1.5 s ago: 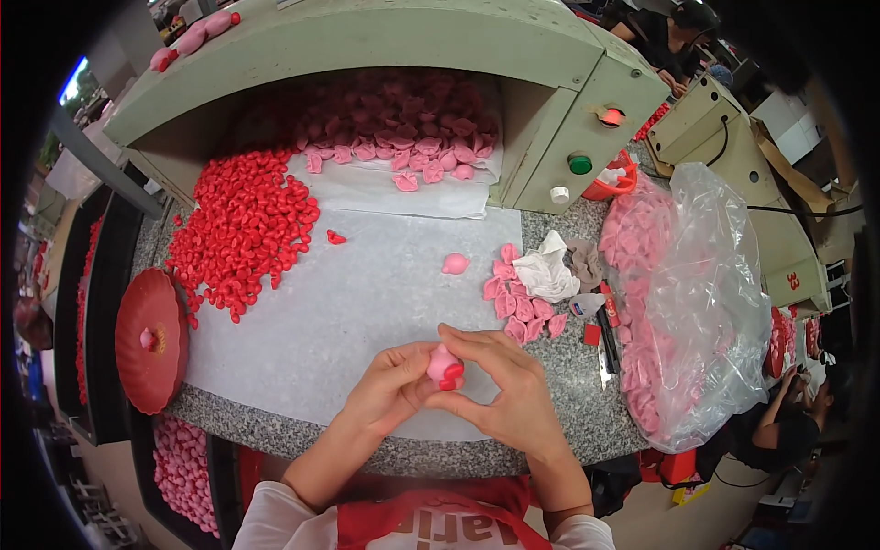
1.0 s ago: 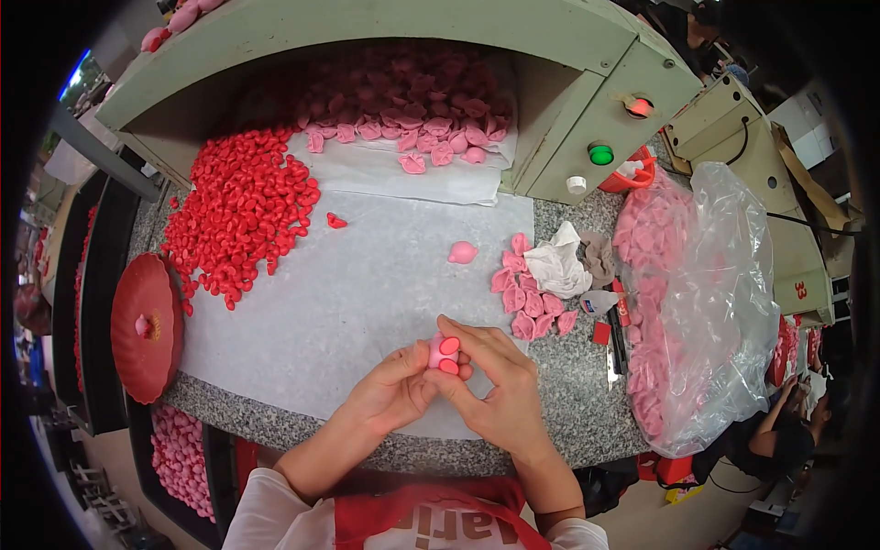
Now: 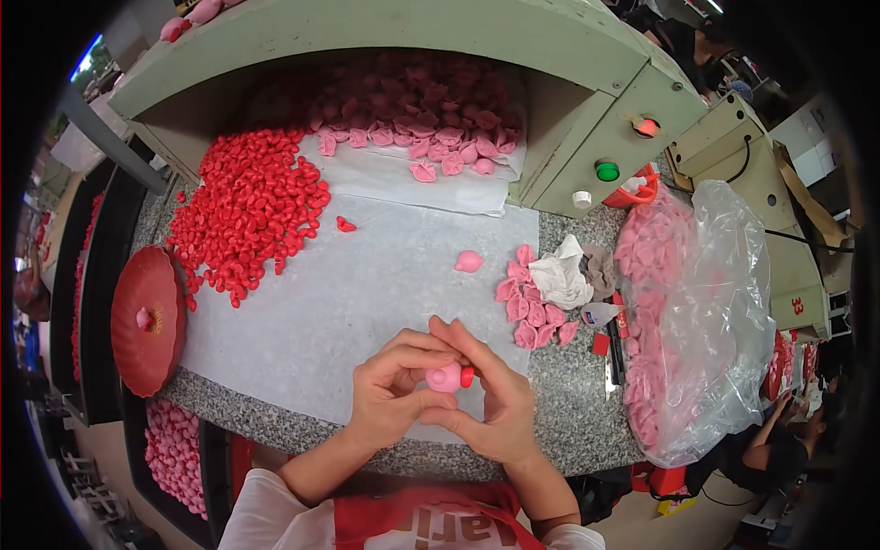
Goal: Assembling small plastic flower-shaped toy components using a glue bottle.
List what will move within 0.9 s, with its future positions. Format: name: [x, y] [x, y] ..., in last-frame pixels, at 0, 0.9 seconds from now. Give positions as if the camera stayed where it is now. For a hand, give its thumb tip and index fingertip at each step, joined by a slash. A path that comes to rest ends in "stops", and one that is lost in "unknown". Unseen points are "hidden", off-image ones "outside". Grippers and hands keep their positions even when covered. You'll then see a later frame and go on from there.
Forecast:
pink round toy with red feet: [448, 377] [443, 359]
left hand: [449, 396]/[448, 358] [454, 375]/[424, 317]
right hand: [422, 417]/[445, 330] [526, 458]/[574, 407]

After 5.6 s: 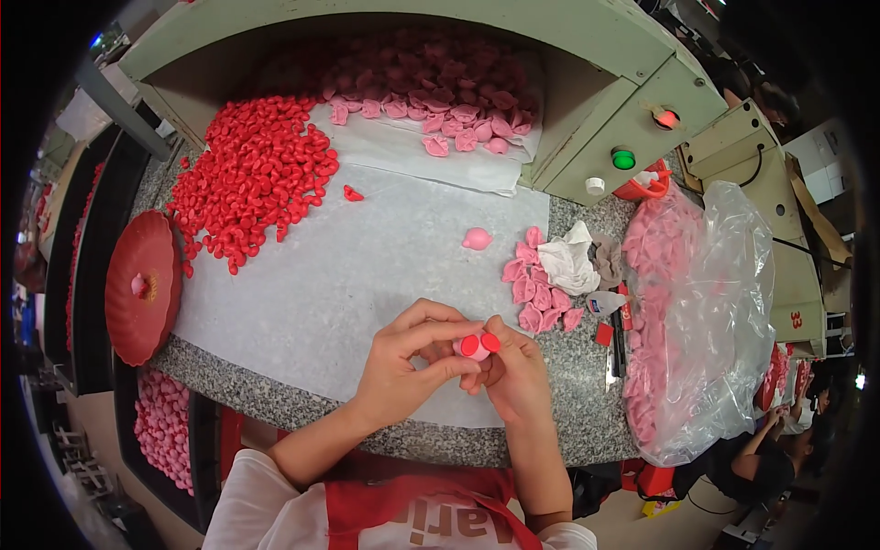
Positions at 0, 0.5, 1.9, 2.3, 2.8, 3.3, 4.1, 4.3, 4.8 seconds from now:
pink round toy with red feet: [476, 345] [466, 337] [421, 315] [368, 277] [152, 245] stops
pink plastic half shell: [338, 114] [338, 114] [338, 114] [338, 114] [338, 114] [362, 111] [456, 317] [453, 321] [496, 365]
left hand: [469, 368]/[476, 324] [459, 356]/[454, 315] [427, 328]/[431, 311] [353, 286]/[345, 257] [269, 147]/[261, 131] [357, 121]/[352, 114] [423, 296]/[447, 292] [422, 299]/[448, 295] [483, 371]/[505, 347]
right hand: [503, 316]/[471, 339] [486, 339]/[470, 317] [450, 359]/[460, 321] [458, 351]/[467, 321] [454, 361]/[451, 343] [458, 373]/[457, 358] [481, 339]/[479, 314] [479, 344]/[476, 319] [572, 369]/[577, 353]

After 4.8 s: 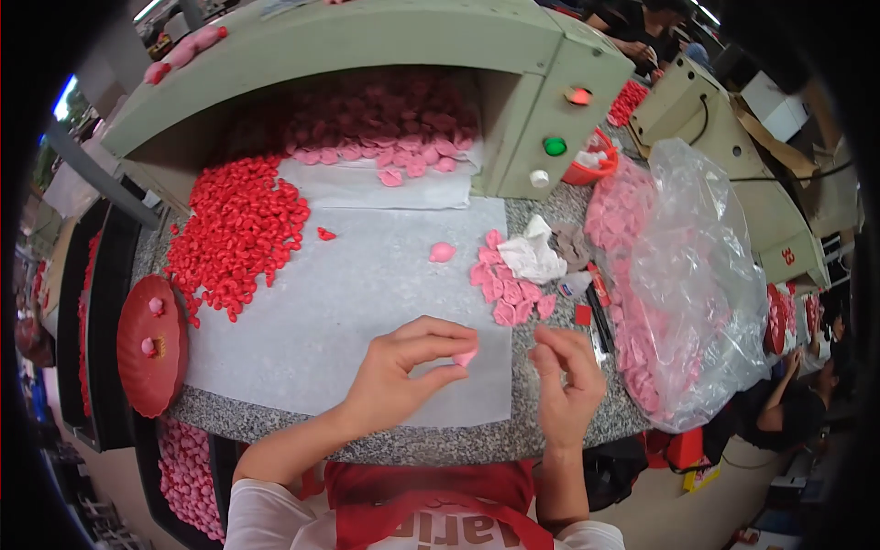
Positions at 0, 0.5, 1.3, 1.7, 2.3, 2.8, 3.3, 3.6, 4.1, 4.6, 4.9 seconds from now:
pink plastic half shell: [465, 356] [543, 382] [505, 342] [500, 345] [500, 351] [498, 350] [498, 355] [468, 345] [438, 317] [438, 322] [411, 304]
left hand: [456, 365]/[472, 340] [543, 393]/[572, 387] [489, 334]/[507, 318] [478, 334]/[500, 321] [480, 335]/[504, 329] [479, 336]/[502, 326] [479, 350]/[502, 325] [442, 336]/[469, 320] [398, 313]/[427, 295] [396, 321]/[430, 294] [376, 301]/[411, 285]
right hand: [545, 348]/[545, 332] [652, 401]/[657, 387] [583, 376]/[585, 361] [564, 374]/[564, 360] [522, 386]/[531, 373] [516, 383]/[527, 373] unknown

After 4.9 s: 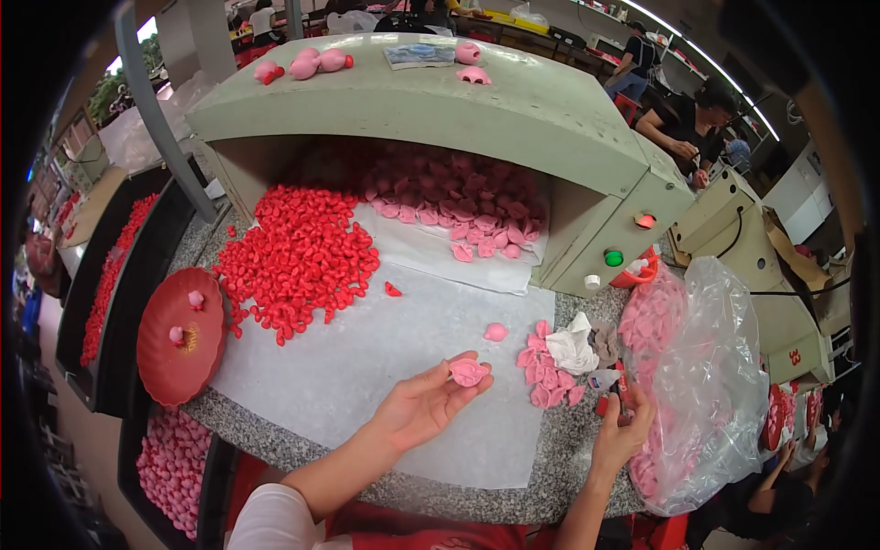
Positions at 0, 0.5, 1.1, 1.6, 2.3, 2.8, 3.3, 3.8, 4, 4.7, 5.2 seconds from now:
pink plastic half shell: [467, 371] [461, 376] [464, 368] [463, 381] [472, 386] [472, 383] [473, 385] [474, 383] [480, 389] [486, 398] [479, 402]
red plastic feet piece: [392, 290] [396, 288] [479, 380] [473, 388] [485, 393] [485, 389] [486, 390] [484, 389] [491, 398] [495, 409] [484, 418]
left hand: [446, 364]/[476, 356] [426, 368]/[467, 348] [448, 372]/[457, 352] [458, 373]/[462, 365] [468, 387]/[472, 375] [469, 384]/[471, 373] [471, 387]/[472, 375] [470, 385]/[476, 371] [473, 391]/[479, 377] [474, 395]/[489, 387] [474, 406]/[486, 387]
right hand: [615, 397]/[631, 386] [410, 292]/[401, 276] [471, 392]/[489, 367] [466, 403]/[475, 382] [475, 402]/[489, 391] [474, 402]/[486, 389] [471, 402]/[484, 384] [480, 398]/[494, 380] [484, 407]/[498, 389] [493, 414]/[505, 395] [494, 419]/[496, 402]

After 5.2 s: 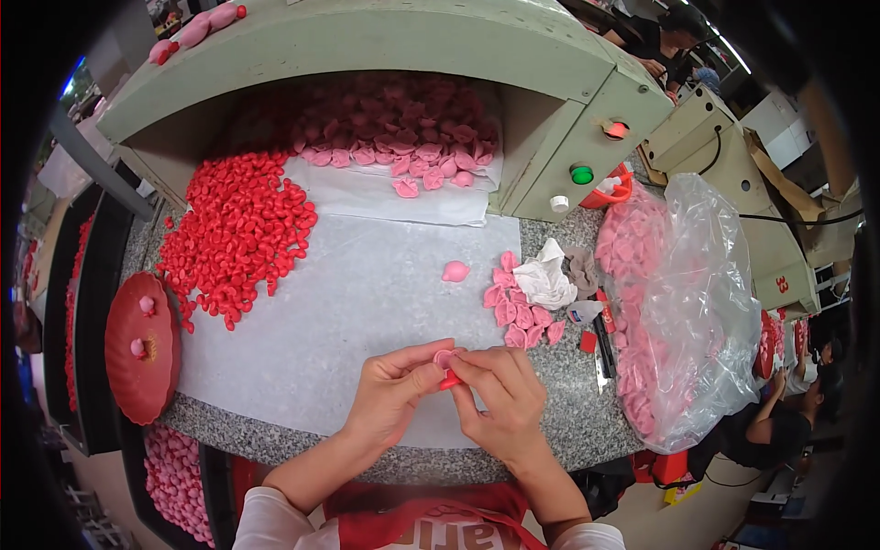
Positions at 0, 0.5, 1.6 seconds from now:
small translucent glue bottle: [584, 312] [584, 312] [515, 443]
left hand: [438, 366]/[448, 342] [420, 350]/[446, 329] [421, 352]/[452, 332]
right hand: [463, 377]/[460, 360] [551, 351]/[583, 327] [498, 439]/[516, 409]

